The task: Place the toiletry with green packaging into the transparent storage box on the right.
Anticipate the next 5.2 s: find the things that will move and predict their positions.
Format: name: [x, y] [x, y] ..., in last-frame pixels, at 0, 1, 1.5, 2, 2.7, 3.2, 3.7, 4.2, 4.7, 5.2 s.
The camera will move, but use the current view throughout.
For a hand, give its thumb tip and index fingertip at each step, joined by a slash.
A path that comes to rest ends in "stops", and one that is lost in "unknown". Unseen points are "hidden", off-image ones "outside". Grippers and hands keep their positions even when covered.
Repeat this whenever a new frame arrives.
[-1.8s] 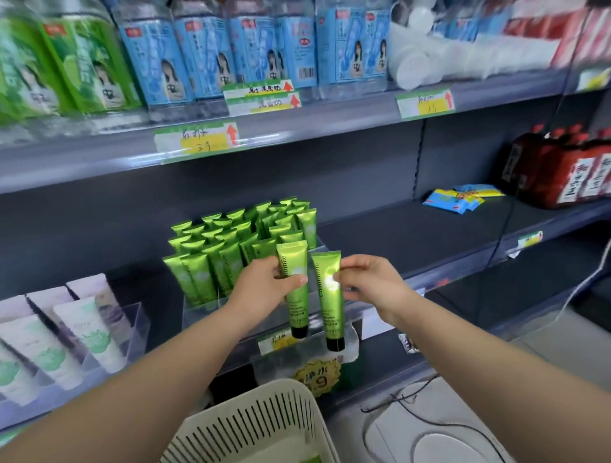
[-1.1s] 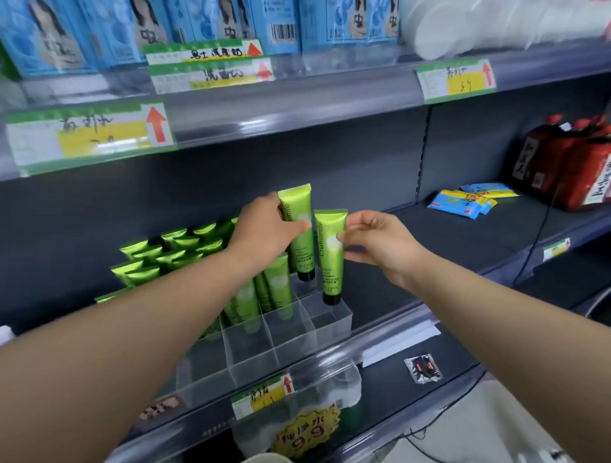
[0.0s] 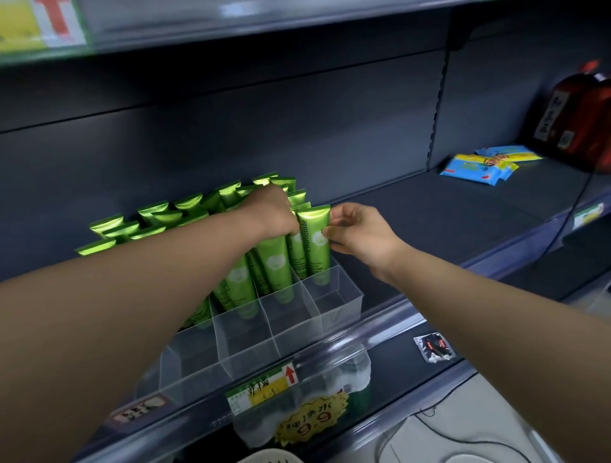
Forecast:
left hand: [292, 233]/[285, 226] [242, 301]/[240, 224] outside/[38, 435] outside outside outside outside outside outside outside
right hand: [323, 231]/[324, 222] [244, 304]/[258, 230] outside/[110, 413] outside outside outside outside outside outside outside

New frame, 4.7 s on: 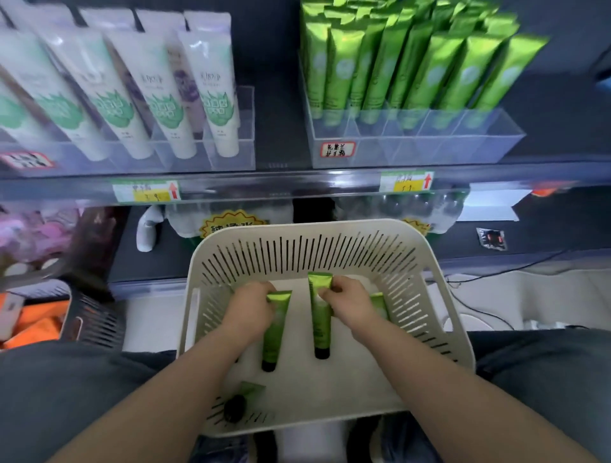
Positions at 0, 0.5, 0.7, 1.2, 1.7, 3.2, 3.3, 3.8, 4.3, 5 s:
green tube with black cap: [240, 307] [240, 307] [240, 307] [240, 307] [240, 307] [240, 307] [240, 307] [240, 307] [240, 307] [241, 330]
green tube with black cap: [275, 329] [305, 304] [327, 280] [354, 163] [337, 70] [322, 101] stops
green tube with black cap: [321, 314] [349, 297] [365, 276] [406, 157] [391, 68] [367, 100] [367, 94] stops
left hand: [268, 300]/[278, 299] [300, 269]/[311, 268] [326, 240]/[339, 241] [356, 111]/[365, 104] [339, 7]/outside [328, 48]/[334, 18] [333, 49]/[344, 9] [355, 115]/[359, 23] [290, 261]/[280, 215] [254, 308]/[246, 292]
right hand: [320, 290]/[318, 293] [351, 273]/[351, 270] [371, 251]/[373, 242] [426, 119]/[435, 96] [412, 27]/[422, 16] [392, 57]/[406, 12] [394, 56]/[408, 3] [375, 127]/[407, 26] [322, 281]/[330, 214] [299, 357]/[293, 332]

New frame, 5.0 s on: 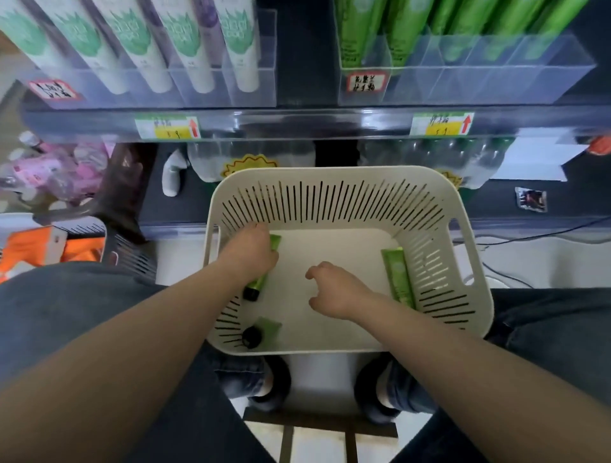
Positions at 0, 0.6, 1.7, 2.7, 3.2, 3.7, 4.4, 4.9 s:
green tube with black cap: [261, 275] [265, 293] [285, 263] [322, 202] [408, 101] [460, 15] [431, 46] [440, 35]
green tube with black cap: [260, 333] [260, 333] [284, 324] [392, 229] [544, 92] outside outside [515, 16]
left hand: [272, 251]/[265, 235] [270, 246]/[265, 249] [278, 252]/[272, 250] [351, 194]/[345, 189] [499, 53]/[469, 52] outside outside outside
right hand: [314, 299]/[310, 276] [274, 311]/[288, 324] [279, 307]/[284, 314] [390, 200]/[392, 200] [555, 59]/[590, 64] outside outside outside

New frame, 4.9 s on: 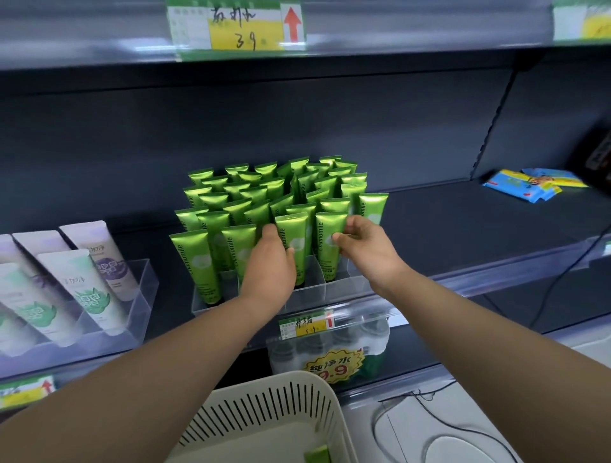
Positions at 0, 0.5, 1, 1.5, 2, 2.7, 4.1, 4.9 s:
green tube with black cap: [318, 455] [318, 455] [318, 455] [318, 455] [318, 455] outside outside [346, 366]
left hand: [289, 244]/[279, 237] [286, 238]/[273, 193] [263, 292]/[252, 239] [255, 444]/[246, 389] outside outside outside/[276, 452] [344, 354]/[349, 324]
right hand: [333, 232]/[336, 228] [344, 232]/[352, 204] [332, 300]/[343, 255] outside/[301, 408] outside outside [282, 462]/[274, 448] [360, 345]/[358, 334]

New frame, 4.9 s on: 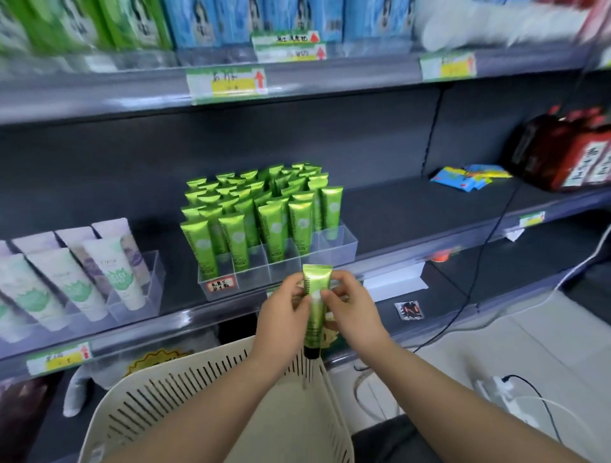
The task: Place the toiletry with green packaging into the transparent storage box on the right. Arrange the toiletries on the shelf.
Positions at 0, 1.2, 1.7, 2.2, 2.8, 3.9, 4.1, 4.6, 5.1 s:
green tube with black cap: [315, 309] [338, 215] [332, 219] [332, 220] [332, 220] hidden hidden hidden hidden
left hand: [311, 296]/[313, 275] [334, 225]/[325, 193] [338, 234]/[326, 207] [318, 249]/[311, 216] [204, 288]/[205, 256] outside outside outside outside
right hand: [323, 290]/[320, 280] [343, 209]/[341, 200] [334, 218]/[333, 205] [330, 227]/[335, 196] [234, 274]/[238, 228] outside outside outside outside

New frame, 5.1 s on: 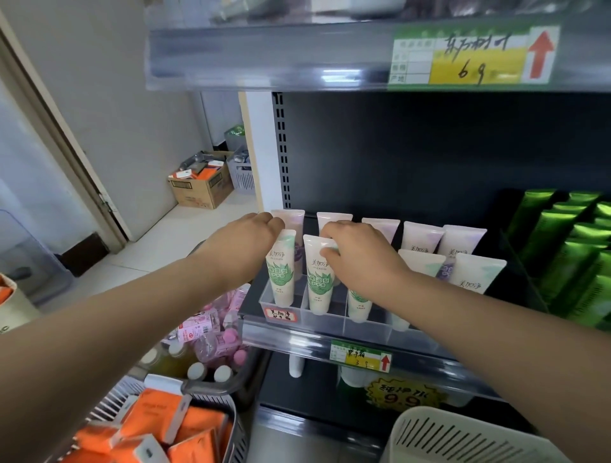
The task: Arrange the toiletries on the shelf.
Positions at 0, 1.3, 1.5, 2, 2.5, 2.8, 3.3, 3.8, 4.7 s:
white tube with green leaf print: [359, 304] [359, 304] [359, 304] [359, 304] [359, 304] [359, 304] [359, 304] [359, 304] [366, 284]
white tube with green leaf print: [420, 265] [420, 265] [420, 265] [420, 265] [420, 265] [420, 265] [420, 265] [420, 265] [413, 292]
pale pink tube with purple print: [333, 221] [331, 232] [329, 231] [325, 229] [338, 247] [338, 247] [338, 247] [338, 247] hidden
pale pink tube with purple print: [382, 228] [382, 228] [382, 228] [382, 228] [382, 228] [382, 228] [380, 239] [370, 235] [387, 232]
left hand: [253, 245]/[273, 228] [279, 210]/[292, 205] [274, 207]/[290, 210] [275, 205]/[292, 208] [298, 189]/[319, 174] [387, 214]/[394, 200] [372, 225]/[384, 222] [365, 223]/[378, 219] [379, 256]/[381, 241]
right hand: [325, 242]/[322, 237] [337, 221]/[331, 215] [336, 220]/[331, 219] [332, 218]/[325, 218] [361, 199]/[359, 190] [418, 223]/[412, 214] [419, 235]/[416, 232] [419, 231]/[414, 230] [411, 270]/[407, 264]

